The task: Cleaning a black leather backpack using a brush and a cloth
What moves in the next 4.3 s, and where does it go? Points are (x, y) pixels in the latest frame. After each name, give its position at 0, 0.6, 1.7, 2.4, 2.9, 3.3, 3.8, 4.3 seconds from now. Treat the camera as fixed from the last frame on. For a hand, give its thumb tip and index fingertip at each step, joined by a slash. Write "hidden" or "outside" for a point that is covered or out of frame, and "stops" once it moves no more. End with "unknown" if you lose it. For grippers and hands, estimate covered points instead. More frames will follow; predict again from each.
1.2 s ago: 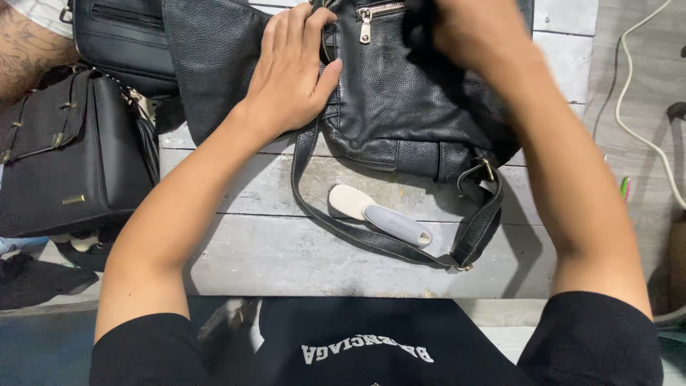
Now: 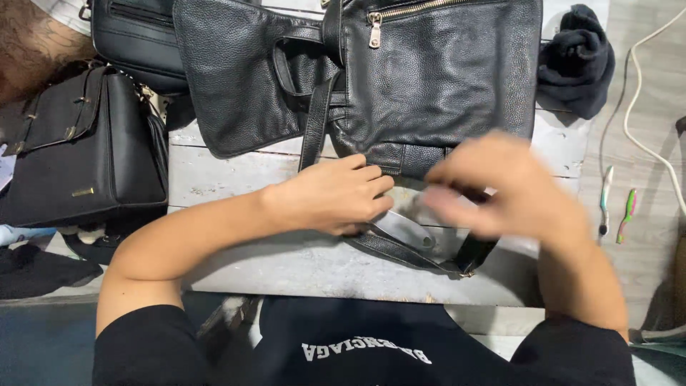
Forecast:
black leather backpack: (416, 80) (416, 80) (409, 105) (411, 131) stops
white brush with grey handle: (388, 222) (445, 108) (427, 32) (397, 73) (371, 60) (383, 58) (395, 43) (445, 12)
left hand: (366, 229)/(374, 204) (343, 67)/(344, 24) (346, 68)/(325, 57) (325, 76)/(311, 79) (345, 79)/(322, 56) stops
right hand: (427, 189)/(441, 173) (446, 144)/(442, 104) (435, 36)/(430, 58) (396, 89)/(388, 59) (383, 68)/(376, 38) (394, 67)/(394, 39) (402, 56)/(404, 28) (445, 17)/(456, 17)

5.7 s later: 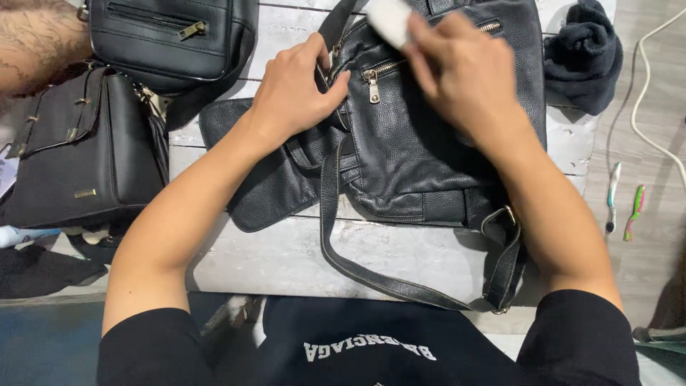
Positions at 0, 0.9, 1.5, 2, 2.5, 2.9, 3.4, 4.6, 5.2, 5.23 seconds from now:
white brush with grey handle: (407, 34) (364, 73) (373, 61) (378, 57) (375, 61) (365, 78) (426, 17) (430, 17) (387, 44) (381, 50)
left hand: (346, 75)/(322, 69) (344, 78)/(321, 67) (356, 90)/(322, 67) (369, 96)/(321, 69) (373, 99)/(322, 71) stops
right hand: (409, 48)/(414, 19) (378, 80)/(370, 51) (391, 73)/(382, 46) (386, 72)/(378, 44) (389, 75)/(381, 43) (379, 84)/(365, 58) (432, 36)/(436, 25) (424, 30)/(438, 9) (386, 66)/(383, 35) (382, 73)/(378, 43)

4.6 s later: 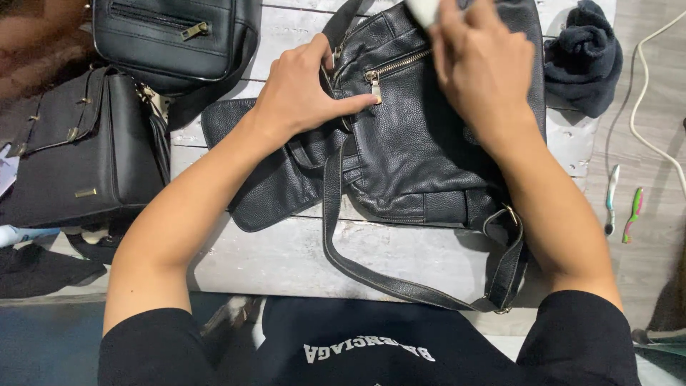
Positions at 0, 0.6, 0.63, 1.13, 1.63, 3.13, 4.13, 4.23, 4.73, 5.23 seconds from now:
dark cloth: (583, 61) (583, 61) (583, 61) (583, 61) (583, 61) (445, 7) (349, 52) (359, 50) (368, 41) (349, 62)
white brush with grey handle: (434, 19) (392, 46) (385, 51) (380, 84) (363, 94) (289, 37) stops
left hand: (375, 101)/(326, 72) (376, 104)/(326, 71) (375, 103)/(325, 71) (377, 109)/(326, 72) (348, 97)/(354, 64) (367, 97)/(331, 50) (372, 116)/(330, 42) (373, 114)/(328, 43) (374, 113)/(327, 43) (353, 135)/(334, 40)
right hand: (429, 32)/(443, 12) (391, 67)/(388, 36) (387, 74)/(383, 45) (393, 91)/(374, 67) (389, 118)/(395, 52) (442, 19)/(456, 9) (373, 82)/(342, 52) (394, 69)/(363, 37) (395, 65)/(368, 28) (366, 104)/(337, 73)

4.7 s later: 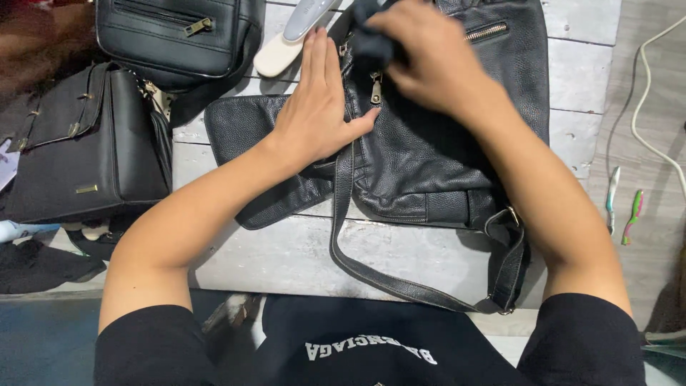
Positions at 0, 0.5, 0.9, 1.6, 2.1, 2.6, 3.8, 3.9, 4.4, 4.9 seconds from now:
dark cloth: (373, 38) (353, 60) (357, 57) (376, 92) (477, 48) (574, 62) stops
white brush with grey handle: (293, 33) (293, 33) (293, 33) (293, 33) (293, 33) (304, 16) (398, 70) (423, 34) (388, 89) (395, 115)
left hand: (377, 111)/(332, 40) (356, 133)/(338, 37) (354, 134)/(334, 41) (353, 133)/(337, 40) (353, 134)/(337, 40) (308, 45)/(288, 20) (376, 91)/(366, 27) (348, 59)/(328, 24) (326, 50)/(323, 46) (331, 52)/(323, 58)
right hand: (399, 63)/(373, 25) (370, 102)/(341, 70) (365, 90)/(344, 52) (394, 125)/(360, 94) (514, 81)/(475, 44) (561, 76)/(574, 33) (422, 82)/(403, 47) (431, 66)/(423, 26) (410, 113)/(386, 83) (417, 137)/(388, 107)

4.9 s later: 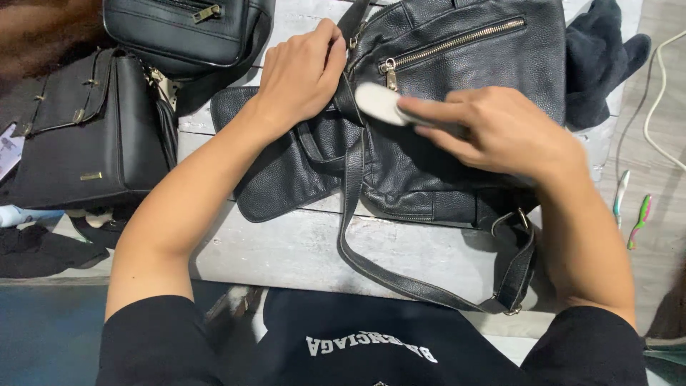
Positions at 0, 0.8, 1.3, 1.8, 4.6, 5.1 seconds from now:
black leather backpack: (430, 122) (430, 122) (430, 122) (431, 121) (289, 46) (320, 64)
white brush with grey handle: (405, 112) (410, 122) (465, 48) (575, 20) (431, 151) (511, 101)
left hand: (341, 44)/(332, 51) (336, 47)/(336, 53) (345, 41)/(335, 46) (367, 83)/(367, 56) (73, 4)/outside (179, 84)/(127, 46)
right hand: (427, 134)/(398, 103) (424, 137)/(400, 106) (488, 76)/(476, 34) (535, 38)/(598, 49) (424, 172)/(463, 150) (493, 133)/(529, 125)

